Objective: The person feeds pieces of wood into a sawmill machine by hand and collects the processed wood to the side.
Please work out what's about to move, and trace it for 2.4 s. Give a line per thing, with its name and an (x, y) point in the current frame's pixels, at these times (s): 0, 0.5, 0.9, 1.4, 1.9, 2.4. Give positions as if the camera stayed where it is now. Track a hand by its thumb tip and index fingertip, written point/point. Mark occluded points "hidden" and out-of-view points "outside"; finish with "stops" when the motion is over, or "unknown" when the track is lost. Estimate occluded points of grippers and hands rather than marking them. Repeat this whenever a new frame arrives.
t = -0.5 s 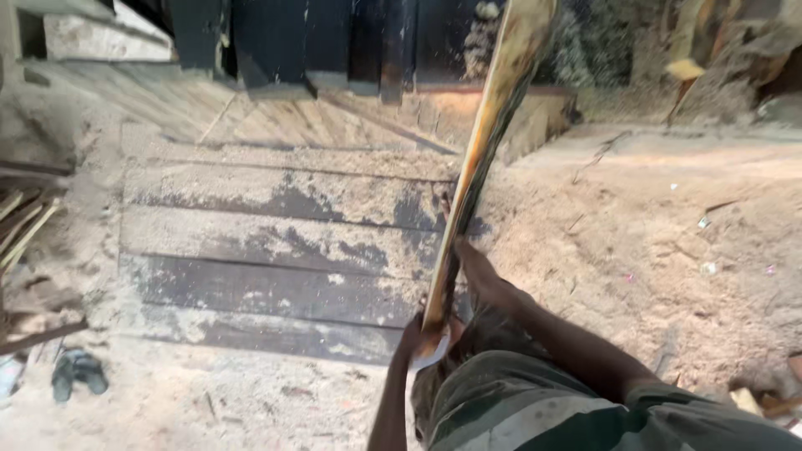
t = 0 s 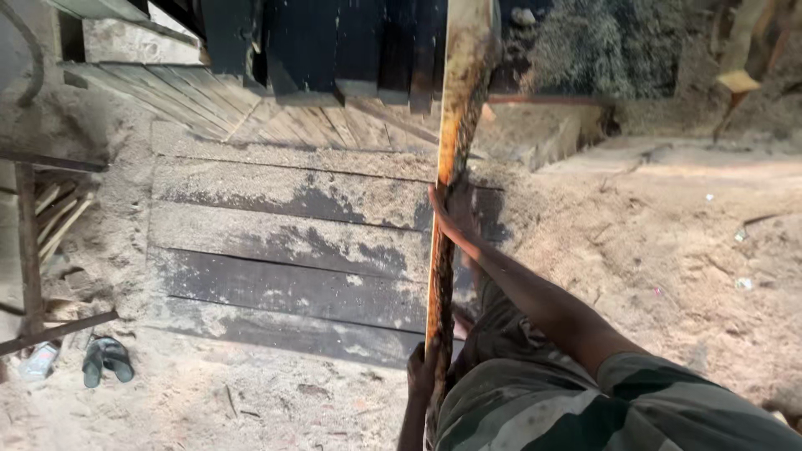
long bark-edged wooden slab: (454, 163) (453, 73) (454, 34) outside outside (433, 24)
left hand: (436, 338)/(438, 347) (426, 250)/(421, 250) (460, 175)/(425, 139) (489, 52)/(459, 2) (484, 74)/(448, 34) (447, 118)/(422, 100)
right hand: (431, 190)/(454, 177) (430, 90)/(469, 75) (433, 80)/(475, 55) (460, 15)/outside (577, 174)/(600, 166) (550, 98)/(613, 65)

